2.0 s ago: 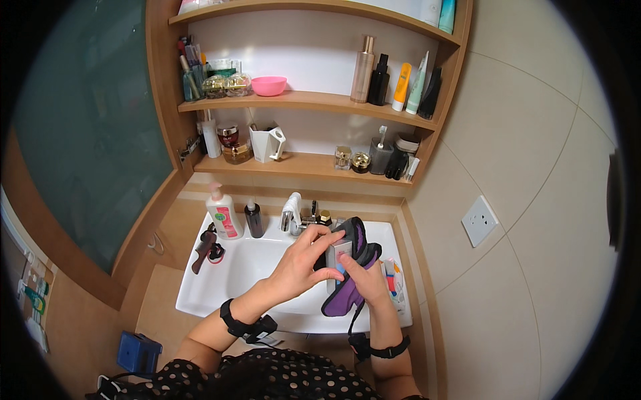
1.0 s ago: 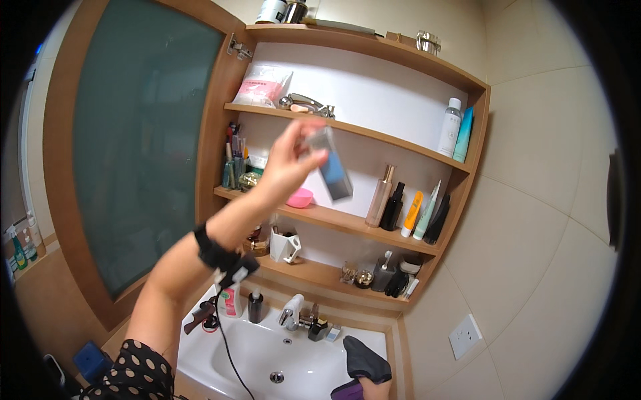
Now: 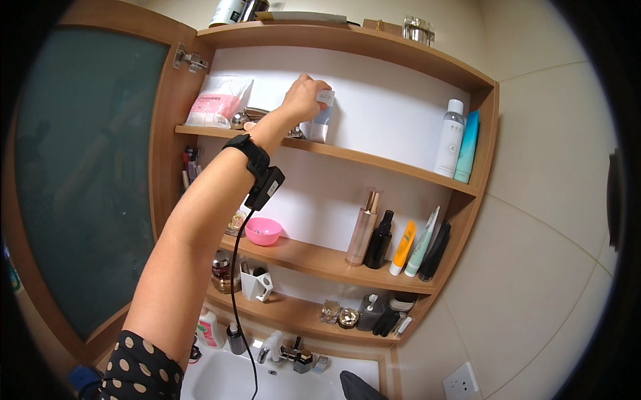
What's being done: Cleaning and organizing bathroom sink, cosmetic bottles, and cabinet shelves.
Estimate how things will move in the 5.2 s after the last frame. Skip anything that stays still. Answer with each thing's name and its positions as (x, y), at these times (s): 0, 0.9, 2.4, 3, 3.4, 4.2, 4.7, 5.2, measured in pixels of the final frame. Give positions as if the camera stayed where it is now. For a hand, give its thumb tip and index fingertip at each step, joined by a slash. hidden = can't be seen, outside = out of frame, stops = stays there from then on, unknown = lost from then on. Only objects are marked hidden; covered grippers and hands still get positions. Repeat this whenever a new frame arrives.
silver and blue carton: (322, 364) (320, 366) hidden (282, 391) (297, 395) (295, 398) (275, 379) (274, 388)
gray and purple cleaning cloth: (359, 387) outside (316, 392) outside outside outside outside outside
left hand: (317, 104)/(327, 88) (324, 368)/(333, 361) (310, 387)/(311, 374) outside/(265, 393) outside outside/(282, 399) (258, 365)/(277, 378) (268, 386)/(281, 364)
right hand: outside/(368, 395) outside/(397, 398) outside/(324, 385) outside outside outside outside (309, 394)/(302, 383)

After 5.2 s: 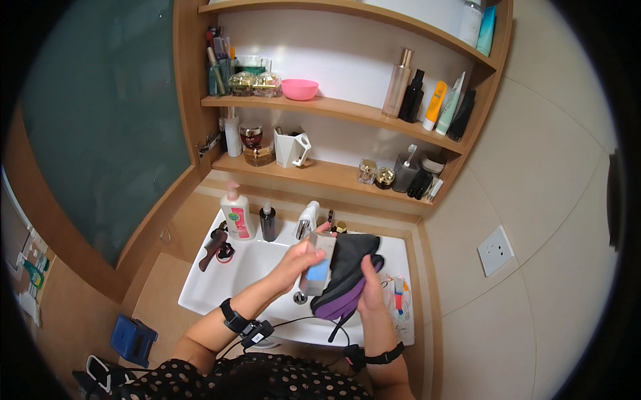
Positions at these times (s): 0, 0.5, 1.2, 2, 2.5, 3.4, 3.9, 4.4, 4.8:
silver and blue carton: (317, 265) (331, 254) outside outside stops
gray and purple cleaning cloth: (347, 275) (346, 292) (397, 269) (413, 269) (420, 273) (394, 298) (389, 314) (369, 304) (273, 255)
dark brown spray bottle: (268, 223) (268, 223) (268, 223) (268, 223) (268, 223) (268, 223) (266, 220) (256, 242) (269, 297)
left hand: (322, 251)/(328, 229) (336, 249)/(338, 220) outside outside (394, 20)/outside (260, 274)/(256, 263) (274, 229)/(259, 217) (257, 237)/(254, 228) (254, 249)/(269, 236)
right hand: (358, 261)/(348, 253) (327, 286)/(330, 262) (392, 274)/(390, 261) (409, 267)/(410, 252) (425, 272)/(417, 259) (400, 295)/(401, 285) (384, 314)/(387, 302) (407, 294)/(383, 279) (268, 281)/(269, 243)

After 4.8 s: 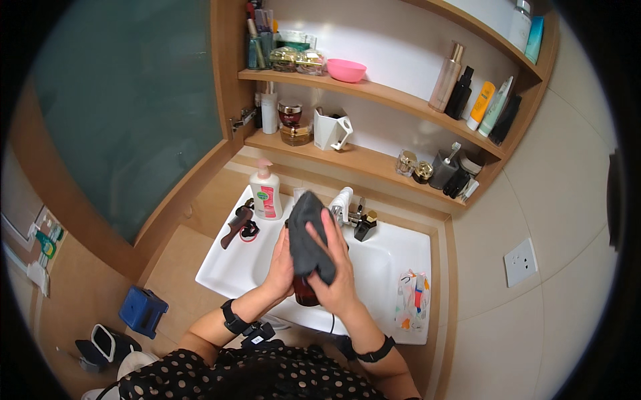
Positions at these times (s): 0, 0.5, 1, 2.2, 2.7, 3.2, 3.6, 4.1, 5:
gray and purple cleaning cloth: (311, 240) (337, 247) (336, 274) (386, 267) (399, 264) (399, 257) (363, 276) (345, 294) (361, 310)
dark brown spray bottle: (303, 285) (324, 306) (332, 243) (361, 281) (374, 264) (372, 274) (362, 242) (340, 232) (368, 265)
left hand: (288, 231)/(304, 219) (309, 251)/(324, 226) (310, 227)/(326, 217) (352, 256)/(370, 248) (370, 289)/(359, 243) (351, 259)/(371, 248) (339, 235)/(353, 231) (306, 222)/(332, 215) (341, 224)/(340, 200)
right hand: (302, 267)/(308, 227) (330, 268)/(341, 228) (328, 289)/(342, 259) (389, 282)/(362, 242) (387, 262)/(397, 237) (406, 256)/(374, 236) (342, 274)/(373, 245) (347, 271)/(345, 253) (394, 255)/(357, 255)

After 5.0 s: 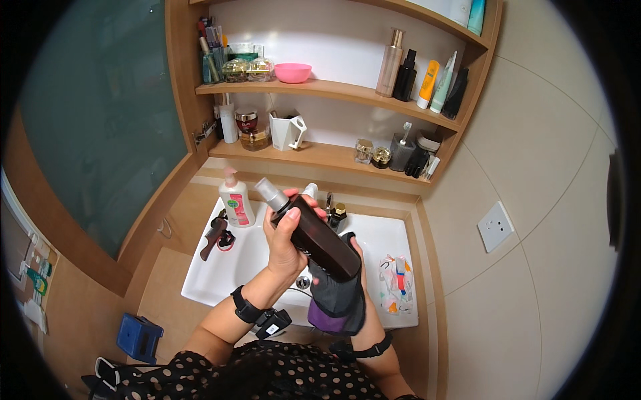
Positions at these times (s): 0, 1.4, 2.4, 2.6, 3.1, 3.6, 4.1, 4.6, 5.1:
gray and purple cleaning cloth: (337, 295) (338, 288) (319, 285) (336, 276) (386, 227) (418, 250) (421, 252) (421, 258) (443, 264)
dark brown spray bottle: (316, 237) (316, 226) (307, 205) (338, 200) (409, 149) outside outside outside hidden
left hand: (295, 210)/(294, 190) (321, 220)/(327, 199) (266, 177)/(308, 175) (327, 181)/(338, 165) (418, 196)/(401, 143) outside outside (437, 7)/outside (403, 167)/(404, 160)
right hand: (359, 237)/(322, 242) (344, 244)/(330, 244) (323, 262)/(343, 222) (344, 252)/(352, 223) (387, 201)/(416, 179) (413, 245)/(430, 220) (414, 256)/(429, 241) (414, 263)/(428, 249) (442, 258)/(455, 241)

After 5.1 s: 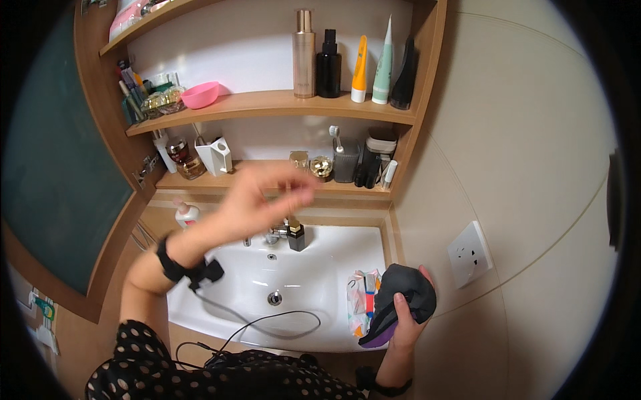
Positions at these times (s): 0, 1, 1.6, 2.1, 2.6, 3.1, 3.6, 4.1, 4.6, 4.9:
gray and purple cleaning cloth: (399, 302) (337, 313) (241, 307) (253, 323) (259, 322) (269, 303) (236, 306) (249, 315) (256, 314) (268, 309)
black bottle with gold cap: (295, 236) (290, 274) (222, 284) (215, 298) (221, 300) (237, 266) (220, 290) (228, 297) (234, 298) (248, 280)
left hand: (310, 198)/(315, 186) (292, 273)/(280, 240) (220, 276)/(212, 256) (202, 287)/(209, 261) (213, 285)/(222, 257) (229, 275)/(223, 239) (232, 303)/(214, 256) (242, 322)/(233, 267) (234, 301)/(233, 262) (239, 273)/(233, 240)
right hand: (396, 296)/(418, 272) (344, 311)/(359, 277) (234, 309)/(244, 279) (238, 314)/(254, 278) (241, 319)/(259, 277) (243, 301)/(268, 269) (218, 312)/(234, 272) (245, 303)/(243, 256) (259, 287)/(249, 248) (257, 280)/(272, 246)

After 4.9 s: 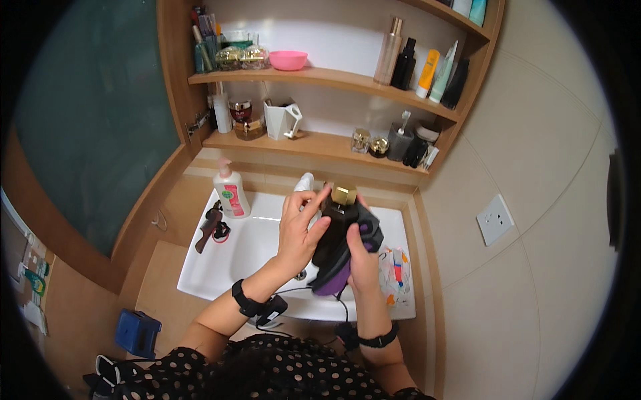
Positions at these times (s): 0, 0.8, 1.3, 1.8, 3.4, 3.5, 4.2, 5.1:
gray and purple cleaning cloth: (351, 255) (336, 274) (346, 266) (391, 248) (405, 237) (404, 238) outside outside
black bottle with gold cap: (335, 226) (327, 219) (338, 213) outside outside outside outside outside
left hand: (331, 218)/(323, 188) (308, 204)/(331, 193) (338, 233)/(342, 181) outside outside outside (368, 21)/outside (369, 24)/outside
right hand: (350, 223)/(354, 198) (363, 225)/(336, 213) (347, 230)/(347, 219) (388, 240)/(389, 226) (401, 249)/(405, 237) (402, 248)/(405, 237) unknown

